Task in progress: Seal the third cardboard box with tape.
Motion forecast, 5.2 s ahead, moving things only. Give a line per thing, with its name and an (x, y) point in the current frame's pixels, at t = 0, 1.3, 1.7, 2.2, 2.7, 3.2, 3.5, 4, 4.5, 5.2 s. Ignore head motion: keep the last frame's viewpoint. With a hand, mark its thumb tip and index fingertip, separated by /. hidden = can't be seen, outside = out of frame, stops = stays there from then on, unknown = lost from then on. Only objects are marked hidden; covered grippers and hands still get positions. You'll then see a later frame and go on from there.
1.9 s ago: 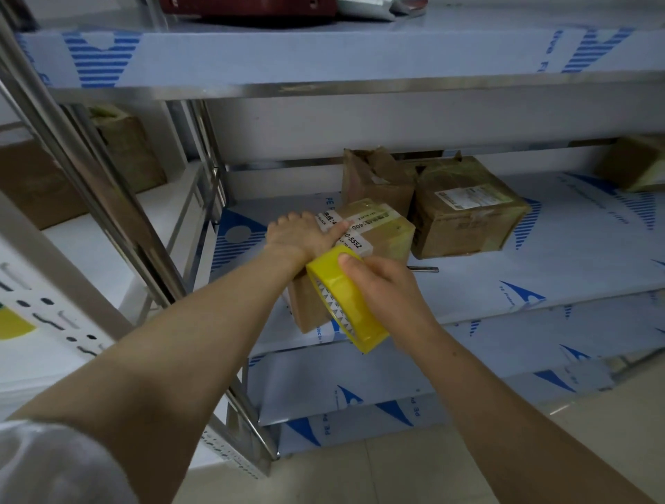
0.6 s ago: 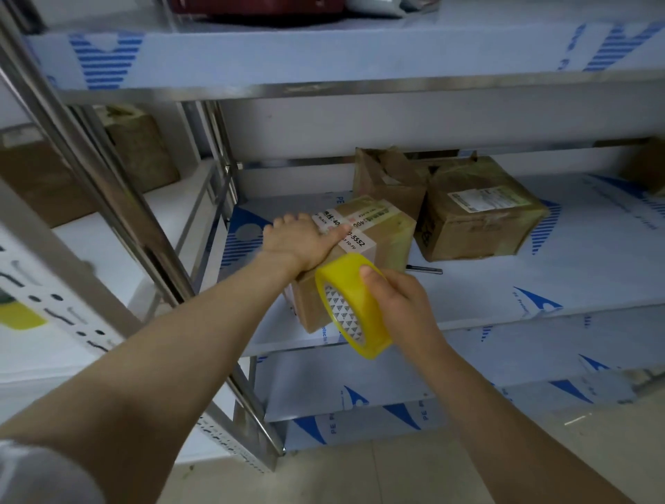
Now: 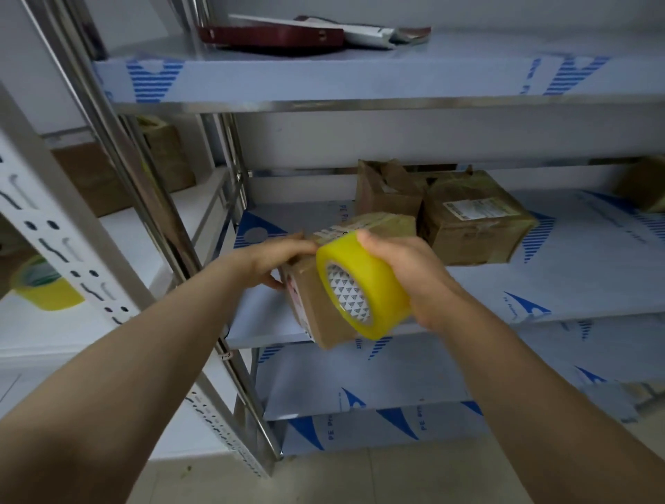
cardboard box with white printed tape: (348, 272) (361, 273) (369, 280) (370, 283) (366, 279) (367, 279) (365, 277) (359, 282) (367, 280) (375, 280)
yellow tape roll: (363, 285) (347, 290) (359, 359) (353, 359) (354, 361) (355, 362) (367, 347) (354, 234) (342, 250) (351, 334)
left hand: (327, 250)/(319, 246) (287, 232)/(292, 242) (298, 234)/(300, 244) (348, 222)/(330, 243) (380, 266)/(341, 230) (345, 300)/(321, 234) (338, 299)/(329, 256) (310, 227)/(322, 238) (307, 231)/(315, 241) (365, 215)/(343, 238)
right hand: (350, 233)/(350, 247) (327, 239)/(337, 272) (348, 319)/(357, 355) (349, 324)/(362, 354) (348, 319)/(366, 348) (347, 324)/(373, 348) (348, 313)/(354, 318) (343, 180)/(348, 208) (340, 195)/(335, 247) (349, 298)/(341, 311)

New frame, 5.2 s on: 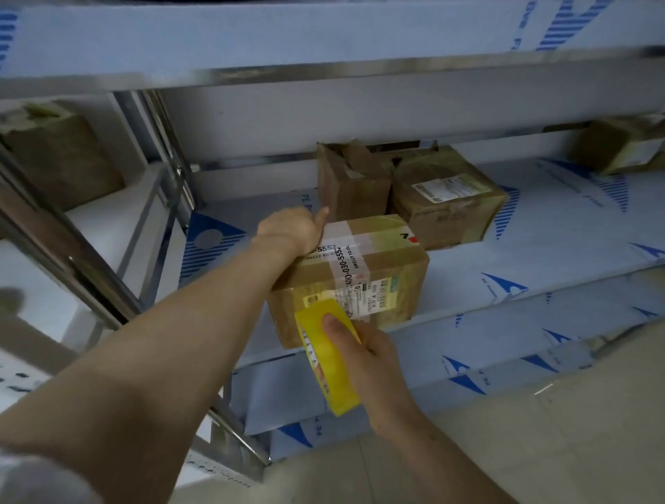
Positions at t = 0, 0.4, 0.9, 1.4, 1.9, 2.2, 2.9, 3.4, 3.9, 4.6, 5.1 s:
cardboard box with white printed tape: (349, 279) (351, 279) (347, 277) (318, 282) (323, 292) (327, 275) (329, 277) (327, 279) (325, 278) stops
yellow tape roll: (329, 356) (333, 358) (334, 357) (332, 291) (277, 234) (312, 306) (333, 365) (332, 367) (329, 367) (340, 356) (292, 225)
left hand: (331, 207)/(309, 235) (342, 209)/(309, 225) (332, 214)/(316, 222) (275, 275)/(289, 252) (243, 243)/(259, 255) (238, 241)/(248, 253) (296, 221)/(280, 238) (321, 222)/(286, 220) (313, 250)/(267, 230) (318, 305)/(290, 254) (265, 228)/(273, 242)
right hand: (323, 313)/(315, 330) (318, 311)/(314, 335) (327, 313)/(324, 332) (315, 277)/(309, 267) (266, 202)/(268, 221) (290, 259)/(297, 275) (329, 330)/(343, 375) (328, 326)/(343, 376) (327, 323)/(339, 380) (331, 297)/(333, 322) (271, 167)/(289, 193)

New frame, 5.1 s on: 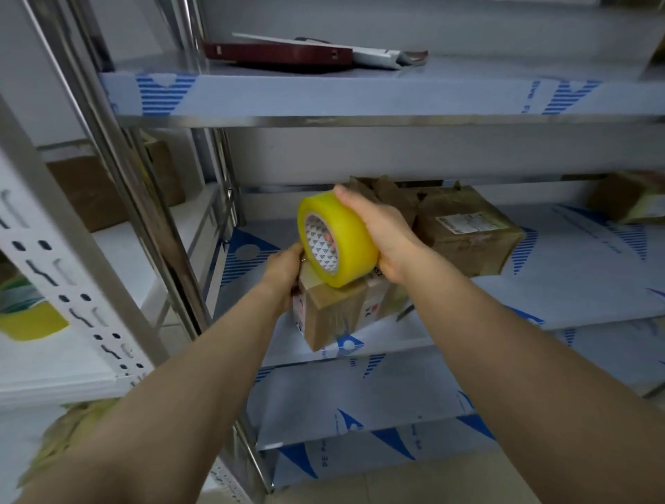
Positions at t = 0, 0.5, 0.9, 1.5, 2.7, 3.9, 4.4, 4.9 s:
cardboard box with white printed tape: (351, 291) (348, 286) (362, 284) (362, 284) (326, 291) (330, 275) (332, 272) (331, 269)
yellow tape roll: (337, 238) (347, 281) (357, 355) (354, 351) (315, 246) (337, 343) (327, 335) (327, 334)
left hand: (307, 243)/(313, 255) (293, 239)/(298, 260) (304, 235)/(303, 247) (332, 216)/(318, 222) (271, 240)/(278, 250) (294, 227)/(283, 246) (345, 254)/(304, 232) (325, 241)/(287, 222)
right hand: (328, 189)/(335, 212) (335, 233)/(342, 258) (351, 319)/(350, 354) (347, 317)/(358, 354) (302, 197)/(308, 223) (335, 313)/(356, 342) (321, 306)/(338, 341) (324, 301)/(346, 331)

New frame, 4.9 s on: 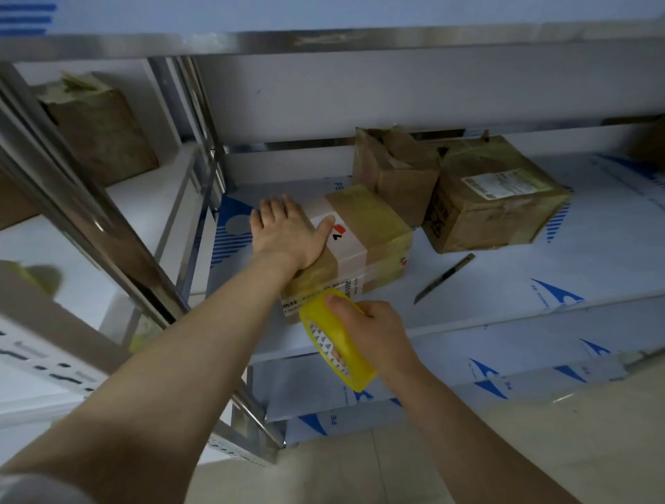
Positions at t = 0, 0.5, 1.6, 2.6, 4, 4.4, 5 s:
cardboard box with white printed tape: (338, 247) (338, 252) (332, 275) (354, 265) (349, 261) (333, 282) (335, 285)
yellow tape roll: (338, 339) (338, 338) (295, 216) (346, 360) (353, 340) (311, 229) (303, 244)
left hand: (330, 215)/(282, 191) (349, 276)/(306, 205) (250, 223)/(270, 231) (273, 221)/(281, 231) (349, 259)/(318, 221) (263, 213)/(275, 230) (249, 231)/(266, 237)
right hand: (332, 295)/(361, 338) (329, 290)/(345, 324) (285, 161)/(285, 205) (333, 322)/(333, 352) (342, 295)/(342, 295) (291, 157)/(306, 194) (269, 194)/(286, 223)

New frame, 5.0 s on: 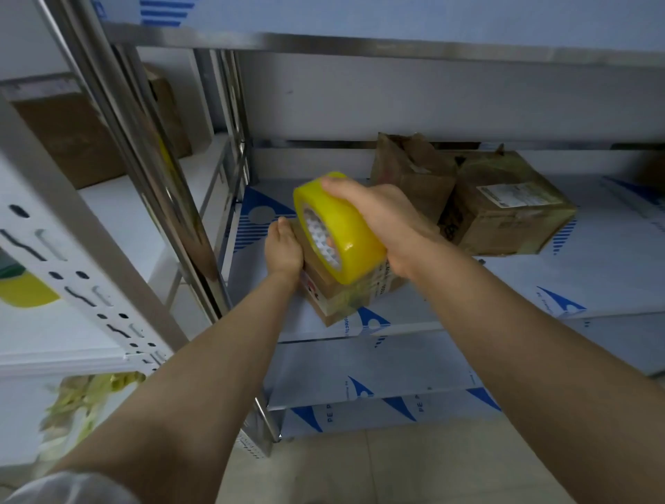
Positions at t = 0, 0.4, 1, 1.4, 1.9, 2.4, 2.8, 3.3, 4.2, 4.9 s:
cardboard box with white printed tape: (353, 275) (371, 258) (371, 259) (374, 260) (374, 252) (373, 249) (373, 254) (347, 273) (358, 257) (365, 244)
yellow tape roll: (339, 228) (380, 331) (377, 332) (377, 333) (368, 327) (364, 328) (365, 330) (369, 251) (319, 187) (354, 320)
left hand: (278, 218)/(291, 226) (292, 220)/(307, 226) (328, 193)/(322, 207) (373, 216)/(338, 211) (390, 238)/(337, 206) (378, 239)/(342, 232) (378, 270)/(344, 218) (344, 228)/(329, 239) (283, 199)/(296, 208) (286, 206)/(301, 220)
right hand: (315, 179)/(324, 208) (377, 293)/(373, 321) (377, 301)/(382, 337) (377, 299)/(395, 336) (371, 292)/(371, 327) (357, 287)/(346, 314) (351, 316)/(350, 323) (354, 200)/(356, 212) (303, 131)/(316, 157) (351, 288)/(353, 317)

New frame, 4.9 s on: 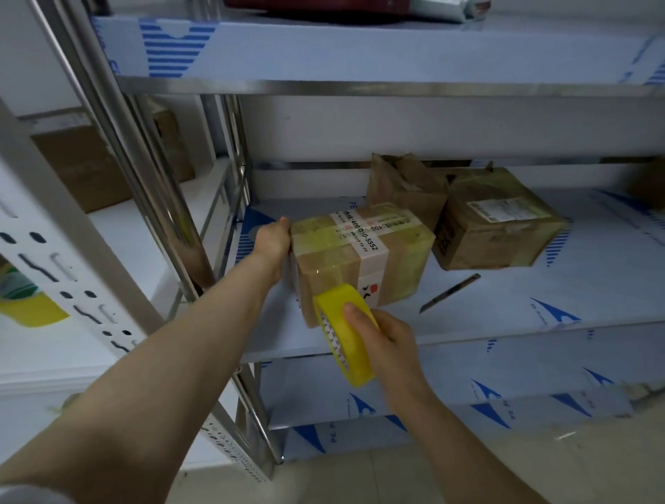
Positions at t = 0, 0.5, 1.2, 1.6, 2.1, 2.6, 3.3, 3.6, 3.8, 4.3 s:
cardboard box with white printed tape: (359, 260) (360, 258) (366, 258) (368, 256) (366, 253) (381, 251) (365, 247) (372, 249) stops
yellow tape roll: (346, 334) (340, 327) (342, 328) (336, 327) (338, 326) (329, 326) (329, 327) (333, 323) stops
thin metal utility knife: (450, 292) (450, 292) (450, 292) (450, 292) (450, 292) (450, 292) (450, 292) (450, 292) (441, 295) (439, 282)
left hand: (283, 225)/(297, 238) (326, 198)/(315, 221) (356, 211)/(324, 217) (366, 220)/(330, 220) (337, 210)/(315, 210) (328, 282)/(323, 290) (332, 270)/(317, 283) (331, 270)/(333, 281) (339, 273)/(346, 280) (335, 270)/(341, 279)
right hand: (342, 302)/(347, 331) (339, 304)/(338, 329) (343, 300)/(335, 321) (333, 294)/(330, 314) (339, 293)/(333, 297) (354, 234)/(362, 267) (322, 249)/(303, 228) (424, 209)/(421, 224) (465, 278)/(443, 270) (455, 289)/(443, 286)

